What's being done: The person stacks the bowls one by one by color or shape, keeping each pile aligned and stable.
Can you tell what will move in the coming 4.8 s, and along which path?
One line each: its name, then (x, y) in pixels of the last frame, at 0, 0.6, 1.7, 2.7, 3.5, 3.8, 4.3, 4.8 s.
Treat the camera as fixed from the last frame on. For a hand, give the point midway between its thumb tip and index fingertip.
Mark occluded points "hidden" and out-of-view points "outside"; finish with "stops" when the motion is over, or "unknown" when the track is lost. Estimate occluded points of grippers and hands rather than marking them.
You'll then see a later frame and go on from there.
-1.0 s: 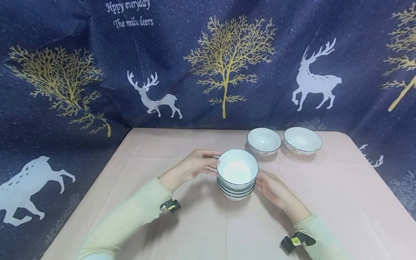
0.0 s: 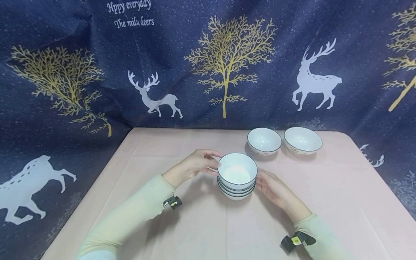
left hand: (221, 162) (222, 162) (221, 162) (232, 148) (277, 141) (292, 142) (292, 144) (287, 150)
right hand: (252, 169) (252, 169) (256, 170) (267, 164) (308, 138) (321, 135) (330, 135) (317, 140)

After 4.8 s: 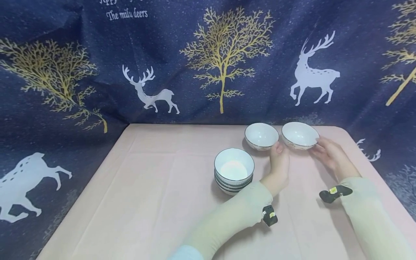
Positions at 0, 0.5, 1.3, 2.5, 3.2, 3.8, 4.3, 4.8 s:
large white bowl with dark rim: (300, 136) (300, 136) (300, 139) (299, 157) (292, 173) stops
left hand: (284, 145) (286, 146) (287, 147) (285, 159) (279, 178) (274, 184) (275, 187) (278, 187)
right hand: (314, 135) (313, 138) (312, 142) (319, 159) (311, 173) (311, 179) stops

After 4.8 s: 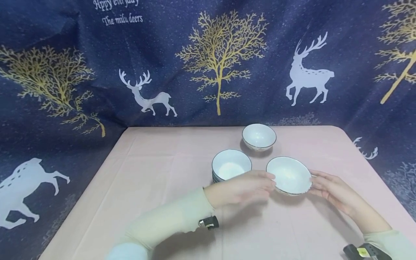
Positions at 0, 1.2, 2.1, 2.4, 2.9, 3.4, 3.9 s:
medium white bowl with dark rim: (259, 137) (259, 137) (259, 137) (259, 137) (258, 137) (252, 134) (242, 123)
left hand: (275, 187) (236, 119) (243, 136) (244, 136) (245, 139) (239, 134) (229, 124)

